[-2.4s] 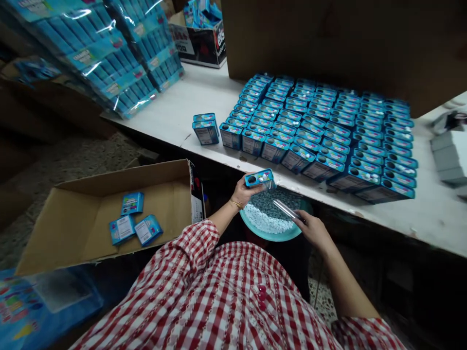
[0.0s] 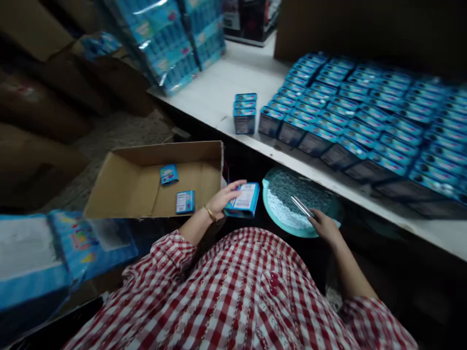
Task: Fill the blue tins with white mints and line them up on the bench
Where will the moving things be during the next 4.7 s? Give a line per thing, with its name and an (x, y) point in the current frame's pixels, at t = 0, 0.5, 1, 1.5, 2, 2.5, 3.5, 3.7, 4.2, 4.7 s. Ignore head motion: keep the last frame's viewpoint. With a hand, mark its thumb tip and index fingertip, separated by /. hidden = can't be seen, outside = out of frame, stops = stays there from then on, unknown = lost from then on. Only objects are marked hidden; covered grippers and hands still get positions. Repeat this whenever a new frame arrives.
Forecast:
narrow metal scoop: (303, 207) (294, 205) (286, 203) (315, 200) (307, 195) (298, 208) (303, 196) (303, 194) (297, 210) (294, 200)
blue mint tin: (243, 198) (242, 228) (253, 221) (284, 192) (283, 191) (278, 182) (280, 190) (283, 191) (276, 183) (272, 178)
left hand: (241, 194)/(245, 185) (238, 238)/(253, 217) (251, 222)/(256, 210) (278, 199)/(279, 186) (282, 198)/(286, 189) (274, 190)/(270, 179) (278, 196)/(282, 187) (279, 196)/(282, 187) (273, 190)/(269, 179) (270, 186)/(264, 174)
right hand: (308, 217)/(307, 210) (320, 211)/(317, 213) (288, 206)/(285, 202) (325, 212)/(315, 201) (320, 200)/(314, 195) (306, 215)/(301, 210) (317, 203)/(310, 196) (315, 199)/(310, 193) (303, 214)/(298, 210) (302, 212)/(298, 203)

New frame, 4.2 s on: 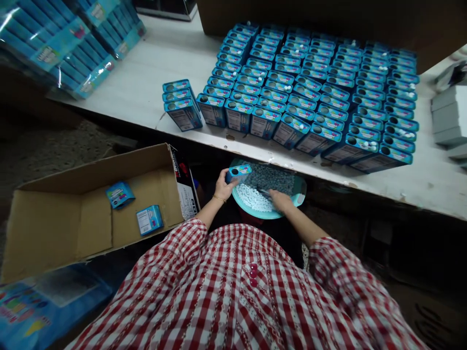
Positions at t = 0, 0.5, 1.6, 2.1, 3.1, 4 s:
narrow metal scoop: (266, 193) (260, 185) (263, 190) (258, 185) (264, 177) (271, 191)
blue mint tin: (239, 173) (232, 170) (240, 174) (232, 169) (241, 178) (188, 121)
left hand: (238, 180)/(231, 170) (233, 177)/(225, 167) (239, 181)/(232, 172) (233, 177)/(224, 168) (241, 184)/(239, 173) (195, 130)/(180, 95)
right hand: (271, 196)/(267, 192) (269, 195)/(264, 186) (268, 193)/(267, 189) (264, 193)/(261, 185) (277, 184)/(272, 178) (279, 201)/(275, 194)

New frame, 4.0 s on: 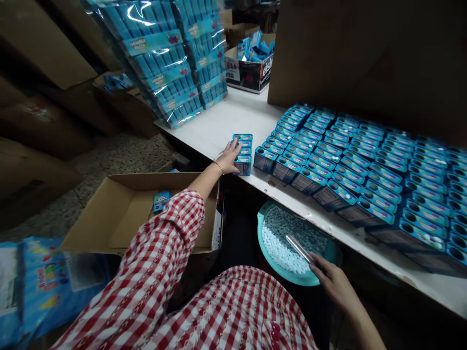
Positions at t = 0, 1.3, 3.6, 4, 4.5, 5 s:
narrow metal scoop: (301, 250) (295, 247) hidden (297, 236) (278, 243) (298, 240)
blue mint tin: (244, 152) (262, 127) stops
blue mint tin: (243, 164) (257, 137) stops
blue mint tin: (175, 233) (175, 233) (283, 230) (280, 229) (268, 221) (275, 221)
blue mint tin: (244, 144) (265, 122) stops
blue mint tin: (243, 137) (268, 117) stops
left hand: (244, 171)/(242, 144) (178, 205)/(172, 200) (279, 235)/(283, 225) (276, 234)/(281, 225) (268, 227)/(265, 215) (271, 227)/(271, 216)
right hand: (309, 265)/(304, 255) (296, 260)/(300, 250) unknown

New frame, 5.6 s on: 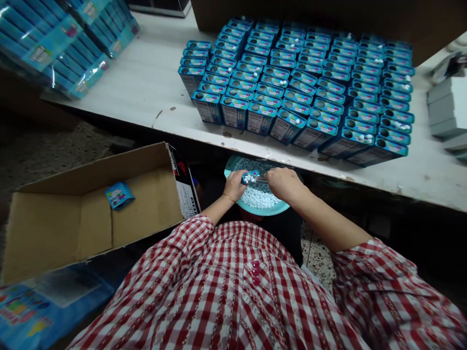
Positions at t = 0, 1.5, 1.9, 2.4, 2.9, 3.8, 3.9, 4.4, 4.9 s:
narrow metal scoop: (260, 179) (265, 186) (258, 182) (270, 181) (251, 194) (258, 179) (261, 179) (255, 193) (259, 183)
blue mint tin: (249, 178) (234, 171) (248, 180) (233, 176) (228, 173) (246, 179) (244, 179) stops
left hand: (246, 183)/(249, 173) (238, 177)/(233, 168) (248, 185)/(249, 176) (237, 182)/(232, 173) (231, 178)/(225, 169) (246, 184)/(246, 174) (245, 184)/(245, 174) (237, 184)/(236, 174) (241, 184)/(240, 174)
right hand: (270, 178)/(268, 182) (276, 193)/(267, 189) (274, 183)/(267, 185) (280, 188)/(274, 187) (261, 197)/(255, 195) (272, 180)/(268, 183) (278, 180)/(272, 184) (264, 194)/(257, 192) (277, 185)/(266, 184)

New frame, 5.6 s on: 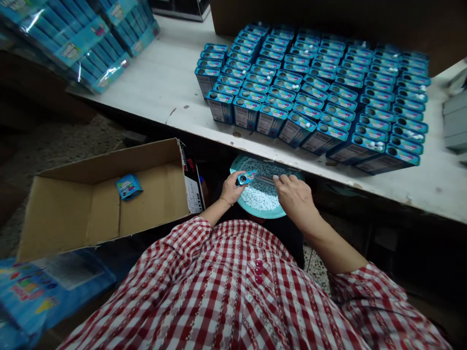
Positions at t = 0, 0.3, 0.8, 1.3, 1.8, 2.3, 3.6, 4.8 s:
narrow metal scoop: (265, 179) (273, 173) (292, 177) (288, 193) (280, 188) (280, 192) hidden (273, 178)
blue mint tin: (245, 179) (244, 177) (234, 152) (192, 110) (200, 87) stops
blue mint tin: (128, 187) (128, 187) (128, 187) (128, 187) (128, 187) hidden (225, 188) (254, 176)
left hand: (247, 184)/(246, 174) (246, 183)/(241, 172) (237, 158)/(230, 146) (198, 115)/(190, 103) (171, 99)/(154, 84) unknown
right hand: (279, 185)/(275, 180) (293, 181)/(284, 172) (307, 185)/(300, 179) (300, 201)/(292, 196) (289, 200)/(286, 196) (285, 201)/(287, 199) unknown

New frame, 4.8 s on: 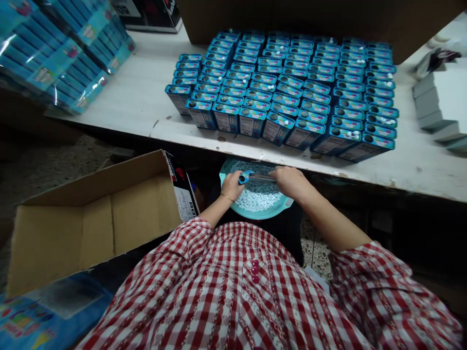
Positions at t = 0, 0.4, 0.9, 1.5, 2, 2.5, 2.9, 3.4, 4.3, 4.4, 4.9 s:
narrow metal scoop: (262, 178) (253, 193) (264, 184) (255, 179) (269, 175) (252, 198) (258, 185) (253, 180) (254, 194) (258, 187) (253, 180)
blue mint tin: (245, 178) (229, 181) (235, 174) (246, 179) (243, 174) (232, 172) (243, 179) (244, 179) (234, 173) (238, 175) (243, 179)
left hand: (242, 184)/(243, 175) (231, 182)/(222, 177) (237, 180)/(232, 172) (242, 185)/(243, 175) (241, 181)/(240, 173) (235, 179)/(230, 171) (240, 185)/(241, 175) (241, 185)/(242, 176) (236, 180)/(232, 171) (238, 182)/(236, 172) (241, 185)/(242, 176)
right hand: (276, 179)/(271, 180) (252, 197)/(253, 193) (275, 190)/(267, 186) (271, 180)/(267, 183) (282, 182)/(275, 178) (261, 199)/(254, 197) (273, 189)/(262, 188) (268, 181)/(264, 183) (266, 199)/(259, 196) (269, 193)/(261, 191) (266, 180)/(263, 184)

